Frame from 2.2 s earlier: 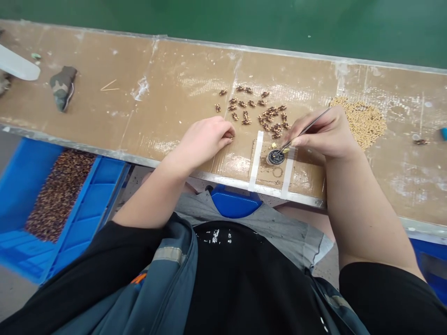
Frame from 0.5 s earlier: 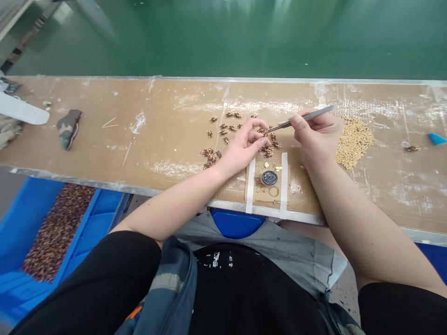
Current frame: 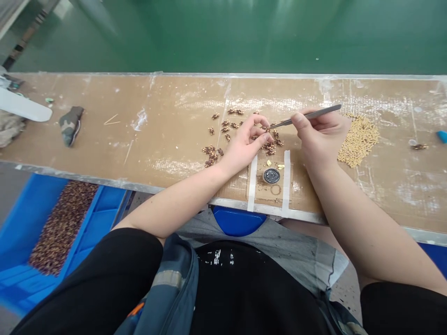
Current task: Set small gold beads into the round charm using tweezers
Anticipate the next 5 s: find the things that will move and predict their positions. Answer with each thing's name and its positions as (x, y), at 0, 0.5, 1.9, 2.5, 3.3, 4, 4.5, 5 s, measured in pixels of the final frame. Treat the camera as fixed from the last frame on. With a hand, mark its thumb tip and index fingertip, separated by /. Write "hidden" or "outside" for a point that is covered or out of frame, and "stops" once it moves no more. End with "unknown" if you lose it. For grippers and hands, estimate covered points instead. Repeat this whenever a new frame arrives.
metal tweezers: (306, 116) (318, 110) (338, 106) (333, 109) (328, 113) (316, 117) (312, 119) (312, 120)
small brown and gold charm: (268, 128) (270, 127) (251, 137) (263, 136) (279, 142) (275, 135) stops
left hand: (268, 135)/(270, 127) (267, 133)/(266, 127) (247, 138)/(246, 140) (258, 138)/(258, 141) (273, 135)/(277, 145) (274, 132)/(269, 144) (275, 132)/(270, 145) (277, 132)/(272, 145)
right hand: (290, 113)/(292, 120) (308, 102)/(306, 111) (321, 107)/(325, 115) (319, 110)/(321, 116) (323, 106)/(310, 118) (303, 114)/(294, 126) (294, 119)/(294, 127) (294, 118)/(293, 128)

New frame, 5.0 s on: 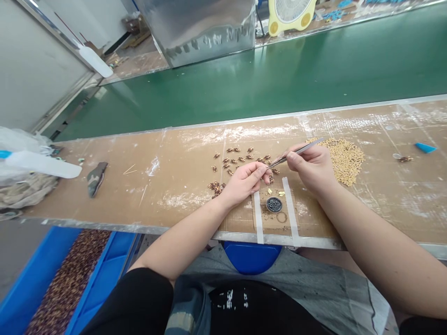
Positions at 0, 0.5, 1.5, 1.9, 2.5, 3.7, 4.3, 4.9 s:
metal tweezers: (296, 153) (298, 160) (292, 183) (308, 164) (314, 150) (305, 160) (289, 179) (288, 181)
small brown and gold charm: hidden hidden (263, 160) (269, 160) (276, 161) (268, 155) (265, 146) (270, 150)
left hand: (269, 166)/(269, 176) (211, 146)/(217, 147) (263, 163)/(262, 161) (268, 161)/(274, 165) (277, 164)/(278, 171) (269, 157)/(274, 154) (264, 150)/(268, 141) (267, 153)/(277, 149)
right hand: (281, 154)/(283, 159) (289, 166)/(286, 169) (280, 197)/(282, 197) (294, 174)/(291, 172) (302, 152)/(298, 156) (293, 165)/(290, 168) (276, 192)/(276, 192) (276, 195)/(275, 195)

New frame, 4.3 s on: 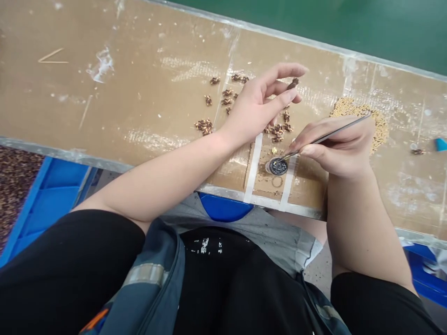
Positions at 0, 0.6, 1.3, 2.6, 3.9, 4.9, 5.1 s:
metal tweezers: (324, 138) (323, 139) (381, 91) (358, 100) (354, 96) (370, 107) (365, 110)
small brown and gold charm: (294, 84) (299, 92) (297, 110) (298, 108) (281, 121) (303, 113) (301, 115)
left hand: (293, 89)/(301, 77) (294, 96)/(310, 93) (294, 116)/(299, 110) (297, 115)/(287, 104) (274, 124)/(282, 121) (310, 111)/(296, 128) (308, 114)/(294, 128)
right hand: (293, 152)/(293, 152) (292, 155)/(293, 155) (377, 83)/(349, 102) (347, 92)/(327, 104) (335, 96)/(339, 108) (347, 104)/(328, 111) (339, 109)/(322, 113)

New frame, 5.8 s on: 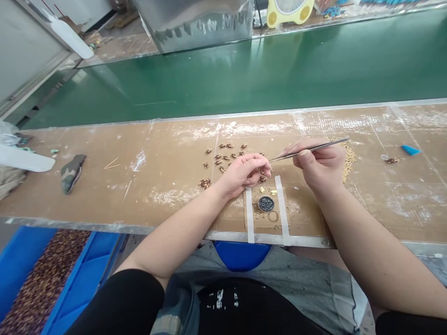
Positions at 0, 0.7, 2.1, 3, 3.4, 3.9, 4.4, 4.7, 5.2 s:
metal tweezers: (309, 150) (304, 147) (305, 147) (298, 156) (284, 171) (278, 179) (279, 177) (281, 179) (284, 180)
small brown and gold charm: hidden hidden hidden hidden hidden hidden (217, 158) (258, 133) (260, 140)
left hand: (267, 161)/(266, 170) (269, 161)/(268, 170) (268, 164)/(269, 172) (184, 120)/(204, 134) (199, 169)/(200, 171) (210, 166)/(207, 167) (217, 162)/(215, 159) (255, 136)/(261, 134) (238, 149)/(255, 179)
right hand: (298, 152)/(288, 154) (298, 146)/(288, 151) (297, 144)/(287, 150) (289, 155)/(282, 163) (273, 177)/(273, 182) (265, 184)/(268, 188) (266, 184)/(269, 189) (266, 190)/(271, 192) (265, 195)/(268, 193)

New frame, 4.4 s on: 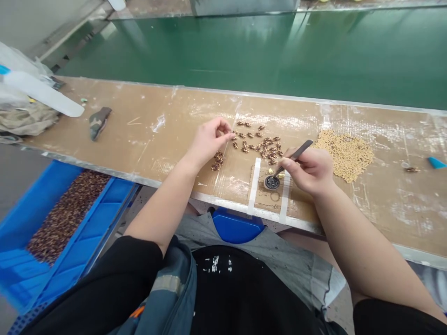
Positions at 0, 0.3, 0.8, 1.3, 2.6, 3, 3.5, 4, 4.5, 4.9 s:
metal tweezers: (293, 158) (294, 160) (297, 161) (296, 163) (331, 126) (331, 128) (331, 128) (352, 119) (343, 123) (339, 124)
small brown and gold charm: (234, 133) (282, 111) (282, 120) (294, 119) (293, 146) (293, 145) (293, 144) (279, 150) (283, 145) (285, 144)
left hand: (233, 137)/(231, 134) (278, 115)/(285, 113) (258, 125)/(266, 160) (269, 159)/(247, 154) (291, 150)/(293, 150) (292, 150)/(294, 149) (291, 147)/(294, 148) (275, 152)/(273, 152) (280, 147)/(278, 149) (283, 146)/(281, 150)
right hand: (279, 161)/(279, 169) (277, 166)/(280, 172) (275, 171)/(276, 173) (274, 173)/(278, 174) (328, 122)/(315, 138) (325, 124)/(312, 139) (327, 120)/(313, 138) (339, 116)/(331, 125) (331, 120)/(330, 131) (326, 120)/(327, 132)

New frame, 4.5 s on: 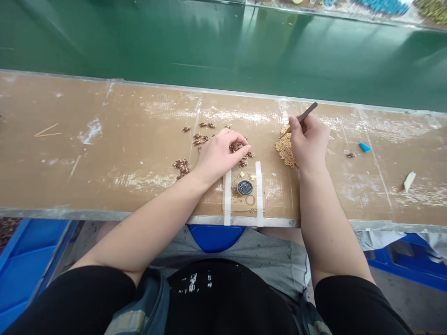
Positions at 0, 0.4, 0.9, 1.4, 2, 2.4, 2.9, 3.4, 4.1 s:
metal tweezers: (300, 120) (296, 121) (290, 135) (287, 135) (291, 137) (287, 142) (292, 133) (269, 154) (260, 166)
small brown and gold charm: (250, 146) (252, 146) (256, 144) (254, 144) (253, 142) (254, 142) (252, 142) (182, 164) hidden
left hand: (247, 148)/(245, 150) (250, 147)/(249, 152) (257, 140)/(257, 152) (257, 142)/(254, 153) (253, 140)/(255, 145) (255, 140)/(257, 144) (252, 136)/(254, 144) (177, 165)/(177, 168) (196, 172)/(199, 169)
right hand: (290, 118)/(289, 128) (285, 118)/(287, 128) (278, 134)/(272, 141) (276, 134)/(269, 140) (274, 138)/(270, 139) (267, 143)/(266, 143) (282, 129)/(277, 136) (259, 157)/(255, 166) (246, 179)/(248, 179)

